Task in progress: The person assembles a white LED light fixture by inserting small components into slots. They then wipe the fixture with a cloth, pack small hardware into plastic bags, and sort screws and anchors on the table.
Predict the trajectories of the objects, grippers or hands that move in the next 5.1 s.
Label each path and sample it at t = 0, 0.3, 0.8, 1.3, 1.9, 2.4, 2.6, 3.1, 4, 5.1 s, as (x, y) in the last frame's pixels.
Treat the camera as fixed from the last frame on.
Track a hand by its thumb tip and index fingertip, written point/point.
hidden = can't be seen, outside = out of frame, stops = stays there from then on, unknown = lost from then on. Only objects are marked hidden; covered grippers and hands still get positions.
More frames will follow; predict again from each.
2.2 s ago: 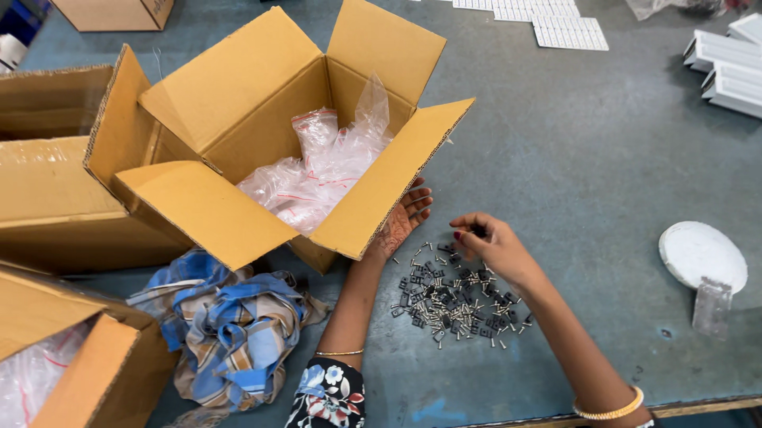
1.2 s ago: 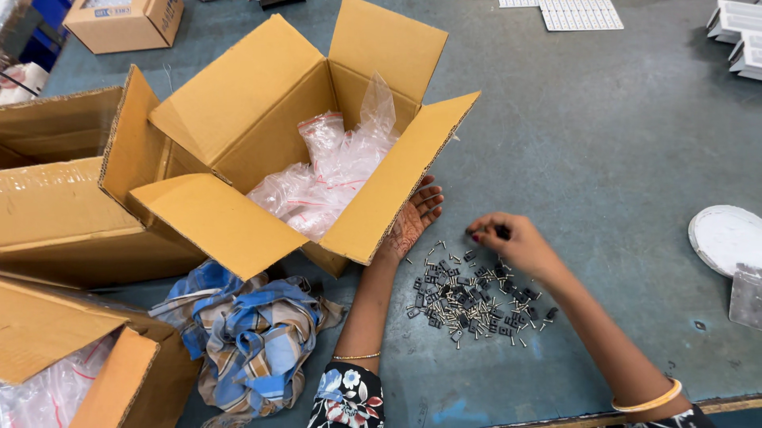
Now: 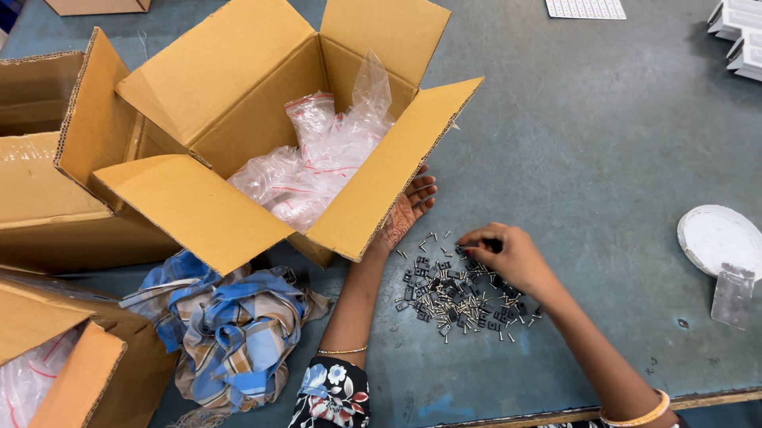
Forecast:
handful of black plastic clips: (491, 245) (492, 243) (454, 256) (449, 260) (454, 257) (447, 261) (446, 264) (431, 278) (461, 270) (425, 209)
left hand: (400, 172)/(423, 168) (403, 173)/(424, 169) (400, 171)/(426, 169) (406, 174)/(428, 168) (409, 173)/(428, 168) (418, 178)/(430, 169) (413, 176)/(428, 169) (411, 175)/(429, 168) (411, 175)/(428, 167) (428, 185)/(454, 179)
right hand: (471, 251)/(462, 240) (470, 246)/(465, 241) (436, 267)/(431, 253) (428, 271)/(435, 260) (433, 268)/(429, 259) (443, 249)/(434, 255) (422, 275)/(411, 266) (418, 288)/(412, 274) (444, 257)/(434, 265) (426, 216)/(421, 204)

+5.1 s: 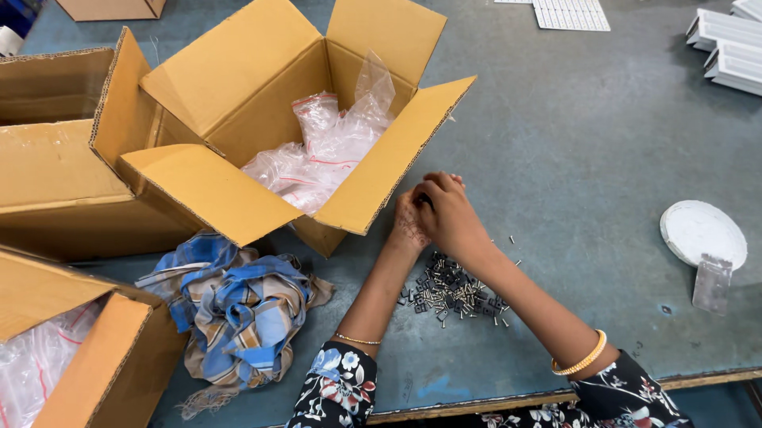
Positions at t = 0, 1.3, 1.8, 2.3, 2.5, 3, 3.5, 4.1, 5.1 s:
left hand: (426, 178)/(450, 172) (421, 173)/(414, 187) stops
right hand: (424, 203)/(419, 192) (427, 297)/(429, 284) (421, 294)/(414, 271) (455, 292)/(441, 277) (443, 316)/(429, 289) (450, 295)/(444, 284) (497, 267)/(479, 268) (436, 307)/(430, 296) (480, 239)/(459, 247)

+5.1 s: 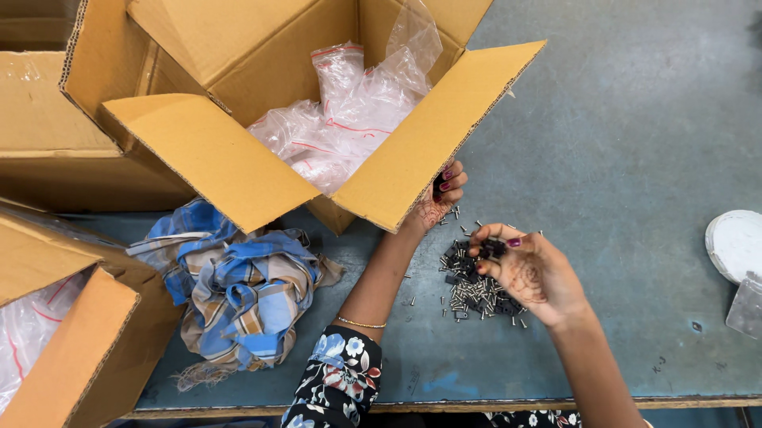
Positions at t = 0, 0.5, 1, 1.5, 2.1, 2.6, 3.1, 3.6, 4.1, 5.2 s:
handful of black plastic clips: (438, 184) (440, 188) (440, 186) (440, 185) (440, 182) (430, 180) (418, 178) (430, 179) stops
left hand: (447, 156)/(439, 171) (448, 157)/(439, 170) (449, 157)/(439, 170) (448, 157)/(439, 171) (439, 153)/(448, 156) (419, 150)/(439, 152) (429, 150)/(418, 166) (440, 148)/(430, 170) stops
right hand: (507, 239)/(482, 245) (457, 264)/(463, 253) (467, 253)/(459, 248) (460, 248)/(449, 236) (464, 183)/(458, 175) (411, 185)/(413, 166) (482, 211)/(480, 199) (460, 251)/(454, 241) (470, 248)/(466, 239) (465, 261)/(464, 247)

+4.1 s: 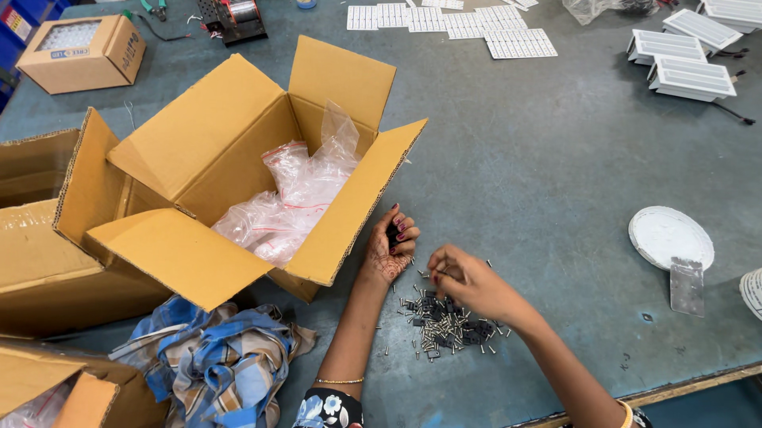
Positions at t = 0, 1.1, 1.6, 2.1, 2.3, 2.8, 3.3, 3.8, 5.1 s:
right hand: (432, 286)/(428, 279) (434, 300)/(430, 287) (475, 268)/(469, 267) (438, 289)/(452, 282) (437, 291)/(451, 283) (490, 274)/(481, 282) (468, 301)/(463, 297) (457, 301)/(452, 291) (462, 298)/(455, 302)

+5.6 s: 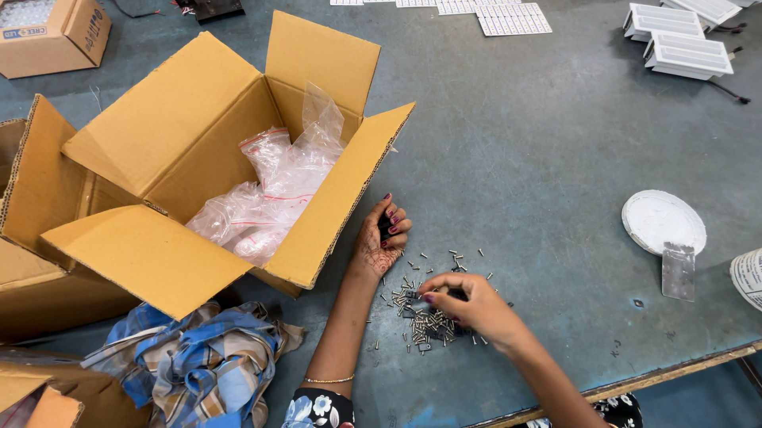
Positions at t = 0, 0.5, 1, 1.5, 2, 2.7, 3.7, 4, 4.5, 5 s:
right hand: (429, 296)/(420, 293) (417, 299)/(415, 289) (417, 304)/(416, 297) (406, 312)/(411, 302) (425, 302)/(416, 305) (414, 266)/(414, 257) (453, 258)/(444, 249) (460, 278)/(453, 267) (429, 263)/(424, 252) (469, 261)/(461, 254)

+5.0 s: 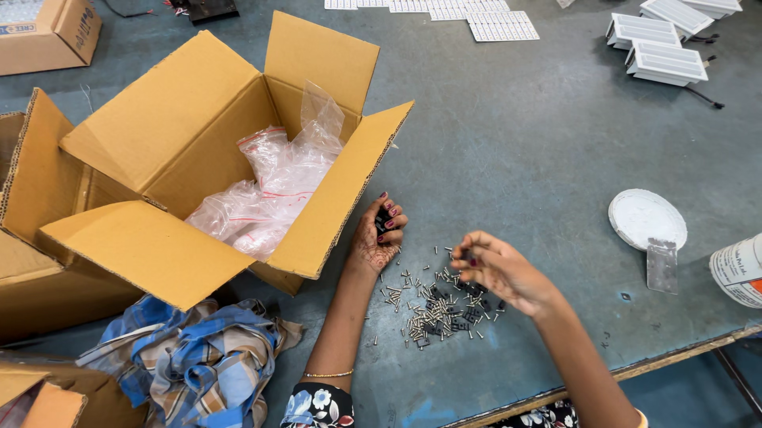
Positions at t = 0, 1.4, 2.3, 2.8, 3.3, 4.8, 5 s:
small bunch of black plastic clips: (472, 258) (468, 287) (467, 286) (463, 302) (453, 312) (478, 333) (483, 322)
right hand: (466, 255)/(458, 249) (439, 289)/(441, 287) (455, 284)/(450, 285) (435, 307)/(437, 295) (430, 313)/(432, 302) (446, 332)/(443, 321) (479, 316)/(470, 317)

